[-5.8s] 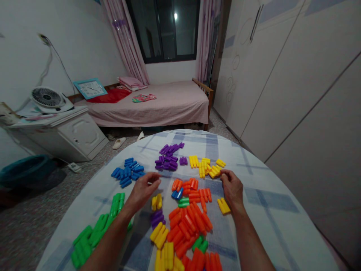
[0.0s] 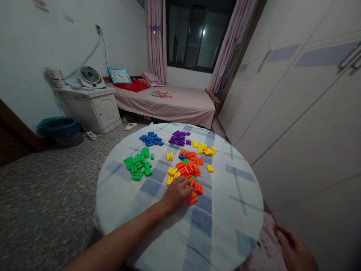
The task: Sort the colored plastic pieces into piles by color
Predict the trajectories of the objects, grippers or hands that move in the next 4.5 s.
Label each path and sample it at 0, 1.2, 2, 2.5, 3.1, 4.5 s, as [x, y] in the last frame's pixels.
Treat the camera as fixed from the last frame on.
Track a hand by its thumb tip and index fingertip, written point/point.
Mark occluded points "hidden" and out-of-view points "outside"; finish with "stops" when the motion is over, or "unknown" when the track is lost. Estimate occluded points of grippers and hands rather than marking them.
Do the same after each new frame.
purple plastic piece: hidden [187, 163] [172, 146] stops
green plastic piece: [193, 178] [193, 178] [197, 179] [186, 156] hidden hidden
left hand: [192, 192]/[192, 191] [186, 163]/[185, 163] [196, 183]/[195, 179] [186, 159]/[186, 157] [187, 162]/[188, 161] [182, 157]/[184, 155]

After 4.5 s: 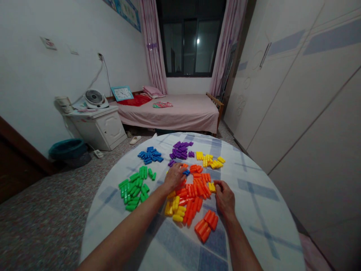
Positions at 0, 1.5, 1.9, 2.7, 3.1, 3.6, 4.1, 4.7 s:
purple plastic piece: [171, 163] [173, 162] [175, 151] hidden hidden hidden hidden hidden
blue plastic piece: [186, 172] [159, 158] stops
yellow plastic piece: [212, 187] [212, 187] [212, 187] [212, 187] [212, 187] [212, 185] [208, 187] [204, 182]
bunch of yellow plastic pieces: [176, 210] [176, 210] [176, 210] [176, 210] [180, 204] [181, 193] [170, 187] [157, 183]
bunch of orange plastic pieces: [206, 226] [206, 226] [206, 226] [206, 205] [201, 207] stops
pile of orange plastic pieces: [195, 191] [195, 191] [195, 191] [195, 181] [193, 183] stops
left hand: [184, 175]/[187, 171] [173, 166]/[174, 162] [177, 155]/[175, 150] [197, 205]/[201, 198] [182, 211]/[175, 187] [177, 172]/[175, 166] [173, 171]/[176, 169] [171, 170]/[175, 167]
right hand: [218, 185]/[214, 183] [218, 185]/[214, 183] [218, 185]/[214, 183] [218, 185]/[213, 182] [218, 185]/[213, 183] [214, 186]/[212, 182] [208, 189]/[206, 183] [206, 184]/[204, 179]

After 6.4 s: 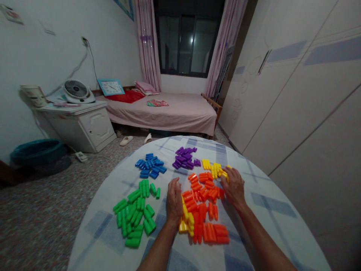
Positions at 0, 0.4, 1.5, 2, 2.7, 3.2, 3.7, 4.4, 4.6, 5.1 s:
bunch of yellow plastic pieces: [184, 209] [184, 209] [185, 212] [181, 202] [185, 200] [184, 198] [187, 202] [210, 196] [217, 202] [194, 181]
pile of yellow plastic pieces: [218, 170] [227, 173] [234, 173] stops
bunch of orange plastic pieces: [215, 233] [215, 233] [217, 234] [224, 232] stops
left hand: [177, 184]/[179, 179] [178, 184]/[181, 179] [175, 183]/[180, 179] [167, 179]/[178, 179] [181, 184]/[186, 178] [180, 183]/[187, 179] [189, 187]/[192, 180] [177, 181]/[186, 180] stops
right hand: [223, 175]/[222, 169] [207, 171]/[204, 172] [203, 188]/[198, 183] [182, 212]/[181, 199] [185, 208]/[183, 195] [187, 205]/[185, 197] [187, 205]/[185, 192] [210, 190]/[207, 185] [213, 190]/[210, 182] [201, 187]/[198, 178]

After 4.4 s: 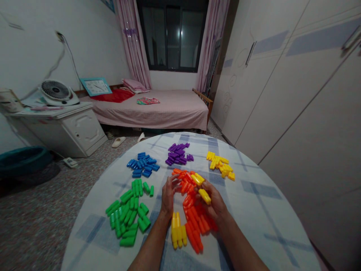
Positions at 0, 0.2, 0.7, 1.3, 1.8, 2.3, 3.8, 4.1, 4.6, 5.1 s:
bunch of yellow plastic pieces: [201, 188] [208, 194] [186, 176] [187, 177] [229, 176] hidden hidden hidden hidden hidden
bunch of yellow plastic pieces: [179, 233] [179, 233] [179, 233] [179, 233] [179, 233] [179, 233] [208, 180] [207, 179] [209, 161] hidden
yellow plastic piece: [176, 219] [176, 219] [176, 219] [176, 219] [176, 219] [176, 219] [176, 219] [176, 219] [176, 219] [173, 204]
right hand: [201, 182]/[199, 178] [204, 182]/[202, 174] [193, 180]/[190, 172] [189, 178]/[186, 174] [230, 166]/[226, 166] [219, 165]/[217, 162] [212, 184]/[207, 176] [211, 182]/[208, 176] [212, 166]/[209, 161] [180, 208]/[174, 201]

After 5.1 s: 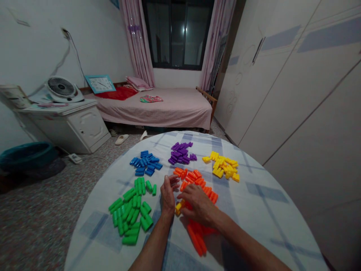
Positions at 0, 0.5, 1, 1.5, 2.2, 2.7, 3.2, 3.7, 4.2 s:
yellow plastic piece: [179, 207] [188, 193] [220, 174] hidden hidden hidden hidden hidden hidden
pile of orange plastic pieces: [196, 182] [196, 182] [196, 182] [196, 182] [196, 182] [196, 182] [201, 192] [203, 201] [205, 202]
left hand: [166, 175]/[177, 176] [166, 176]/[177, 177] [166, 176]/[178, 177] [167, 176]/[178, 177] [166, 176]/[178, 177] [175, 180]/[179, 176] [191, 195]/[192, 188] [179, 220]/[188, 206] [181, 215]/[187, 206]
right hand: [183, 208]/[177, 200] [188, 196]/[187, 194] [217, 176]/[216, 170] [212, 184]/[207, 182] [217, 176]/[213, 175] [228, 202]/[225, 196] [229, 204]/[224, 198] [215, 225]/[211, 207] [217, 216]/[212, 203]

